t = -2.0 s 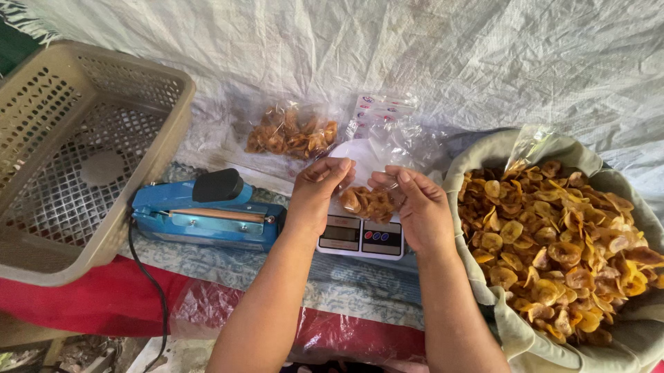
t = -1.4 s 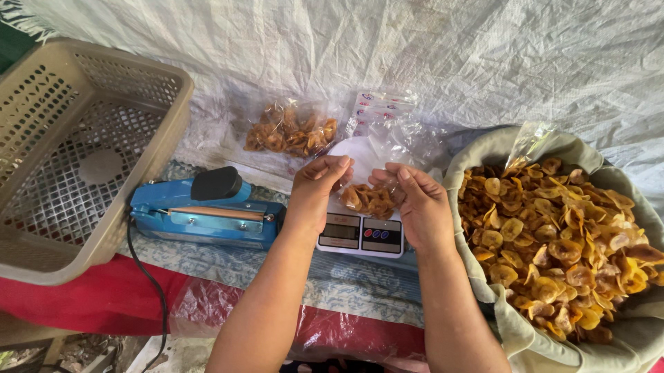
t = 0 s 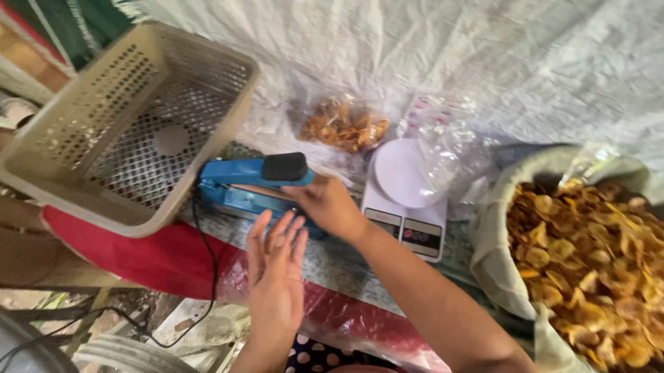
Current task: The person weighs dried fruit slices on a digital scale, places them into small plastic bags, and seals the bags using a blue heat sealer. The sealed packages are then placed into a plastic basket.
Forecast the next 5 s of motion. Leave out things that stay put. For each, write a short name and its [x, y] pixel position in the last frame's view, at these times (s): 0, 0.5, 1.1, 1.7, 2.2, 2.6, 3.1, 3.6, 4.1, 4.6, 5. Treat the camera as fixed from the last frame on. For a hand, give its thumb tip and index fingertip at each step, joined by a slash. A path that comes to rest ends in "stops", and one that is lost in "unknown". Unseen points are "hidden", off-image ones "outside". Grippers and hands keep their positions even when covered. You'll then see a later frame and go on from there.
small clear bag of dried fruit slices: hidden [281, 201] [280, 202] [276, 167] [279, 169] [281, 171] [281, 170] [279, 171] [272, 169] [272, 170] [278, 171]
left hand: [281, 241]/[269, 212] [268, 223]/[261, 205] [282, 218]/[264, 202] [290, 217]/[264, 199] [290, 217]/[263, 200] [289, 219]/[260, 198] [290, 215]/[269, 200] [290, 215]/[267, 201] [290, 213]/[266, 198] stops
right hand: [295, 194]/[286, 181] [298, 216]/[272, 205] [318, 227]/[302, 211] [310, 205]/[300, 179] [315, 208]/[301, 188] [314, 211]/[303, 190] [315, 211]/[305, 191] [316, 213]/[303, 191] [311, 208]/[298, 185] [310, 199]/[293, 179] [309, 210]/[296, 187]

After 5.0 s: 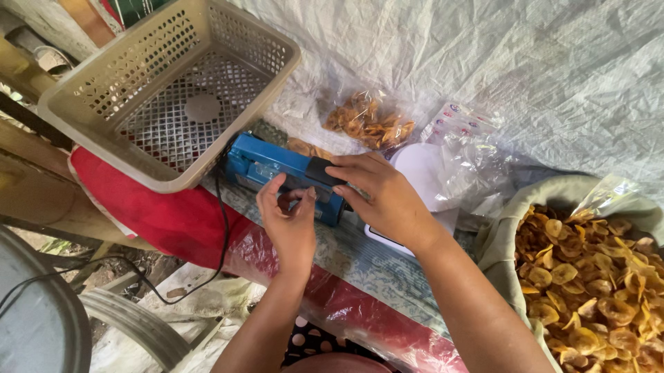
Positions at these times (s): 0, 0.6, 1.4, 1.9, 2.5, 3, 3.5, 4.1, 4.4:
small clear bag of dried fruit slices: [307, 151] [308, 151] [308, 153] [310, 153] [350, 176] [434, 193] [426, 197] [418, 183] [274, 45]
left hand: [313, 191]/[288, 175] [298, 193]/[271, 183] [301, 187]/[305, 196] [305, 187]/[308, 196] [355, 167]/[359, 178] [430, 170]/[406, 135] [428, 192]/[433, 174] [423, 164]/[427, 161] outside/[247, 4]
right hand: [338, 193]/[328, 168] [338, 196]/[332, 175] [336, 197]/[332, 177] [339, 197]/[336, 175] [382, 187]/[385, 146] [435, 195]/[424, 173] [441, 198]/[427, 183] [437, 193]/[423, 182] [401, 172]/[402, 163]

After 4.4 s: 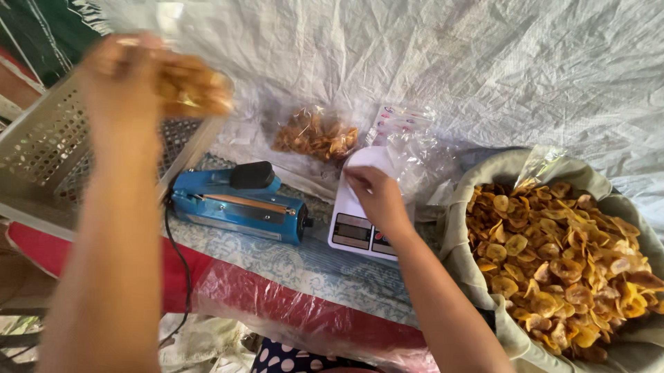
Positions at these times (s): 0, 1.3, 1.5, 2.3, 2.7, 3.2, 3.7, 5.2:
small clear bag of dried fruit slices: [189, 87] [115, 159] stops
small clear bag of dried fruit slices: hidden [385, 201] [394, 199] [385, 201] [387, 212] [391, 217] [377, 218] [255, 206]
left hand: [148, 49]/[155, 53] [359, 174]/[379, 180] [383, 186]/[388, 174] [361, 180]/[371, 179] [366, 186]/[372, 186] [376, 191]/[382, 190] [360, 187]/[369, 192] [262, 224]/[241, 208]
right hand: [349, 180]/[349, 171] [418, 178]/[413, 175] [419, 179]/[414, 179] [416, 198]/[416, 190] [425, 195]/[415, 188] [420, 199]/[414, 195] [418, 191]/[408, 189] [266, 225]/[246, 196]

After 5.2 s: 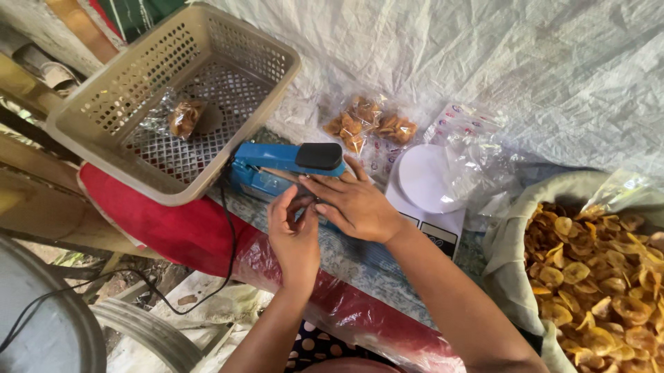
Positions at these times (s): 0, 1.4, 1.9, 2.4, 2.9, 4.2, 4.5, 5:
small clear bag of dried fruit slices: [311, 189] [311, 188] [310, 190] [312, 185] [309, 161] [307, 189] stops
left hand: [314, 208]/[296, 188] [319, 205]/[277, 181] [320, 205]/[277, 181] [323, 208]/[278, 182] [325, 208]/[279, 184] stops
right hand: [320, 209]/[305, 177] [331, 197]/[309, 175] [326, 200]/[302, 177] [366, 167]/[351, 134] [343, 201]/[333, 178] [317, 196]/[295, 174] [322, 196]/[300, 177] [321, 193]/[302, 175]

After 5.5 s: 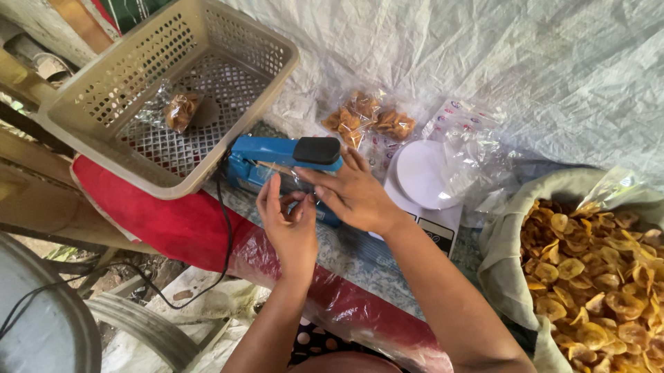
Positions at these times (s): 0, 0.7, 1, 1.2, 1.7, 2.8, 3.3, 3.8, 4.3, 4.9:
small clear bag of dried fruit slices: [298, 181] [290, 183] [289, 182] [290, 182] [297, 182] [308, 156] [308, 156] [309, 158] [304, 182] [306, 183]
left hand: [312, 199]/[280, 174] [309, 202]/[267, 174] [309, 202]/[266, 173] [310, 202]/[267, 172] [311, 202]/[265, 173] [308, 200]/[289, 188] [309, 200]/[292, 186] [309, 200]/[290, 185] [307, 192]/[284, 176] [311, 197]/[287, 180]
right hand: [321, 191]/[301, 171] [304, 188]/[281, 166] [299, 183]/[279, 164] [302, 182]/[279, 164] [325, 185]/[316, 153] [336, 199]/[327, 179] [337, 200]/[328, 179] [337, 199]/[327, 179] [329, 180]/[317, 159] [326, 181]/[322, 157]

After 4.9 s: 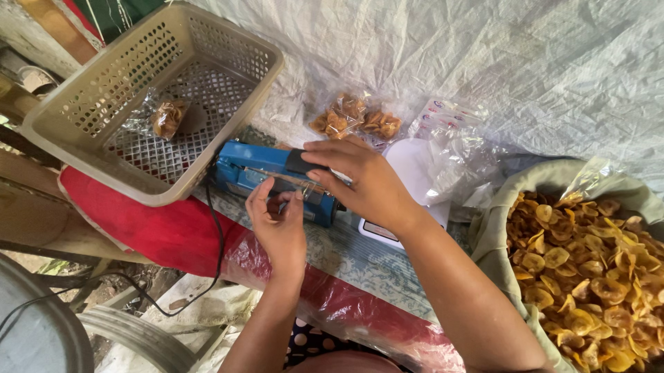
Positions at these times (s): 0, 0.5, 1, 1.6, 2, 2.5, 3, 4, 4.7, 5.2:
small clear bag of dried fruit slices: [295, 181] [296, 156] [294, 156] [295, 155] [297, 155] [310, 179] [395, 191] [409, 187] [408, 190] [359, 141]
blue heat sealer: [275, 180] [275, 180] [274, 182] [274, 181] [276, 181] [288, 181] stops
left hand: [300, 195]/[276, 179] [301, 195]/[268, 182] [290, 192]/[293, 197] [291, 190]/[293, 199] [292, 189]/[294, 200] [303, 175]/[307, 179] [407, 168]/[408, 177] [406, 185]/[407, 174] [408, 187]/[406, 182] [315, 125]/[315, 115]
right hand: [312, 178]/[308, 155] [323, 196]/[316, 172] [323, 198]/[316, 174] [323, 199]/[316, 174] [324, 197]/[317, 173] [330, 167]/[330, 130] [395, 181]/[385, 168] [417, 191]/[411, 175] [420, 193]/[409, 182] [403, 204]/[398, 187]

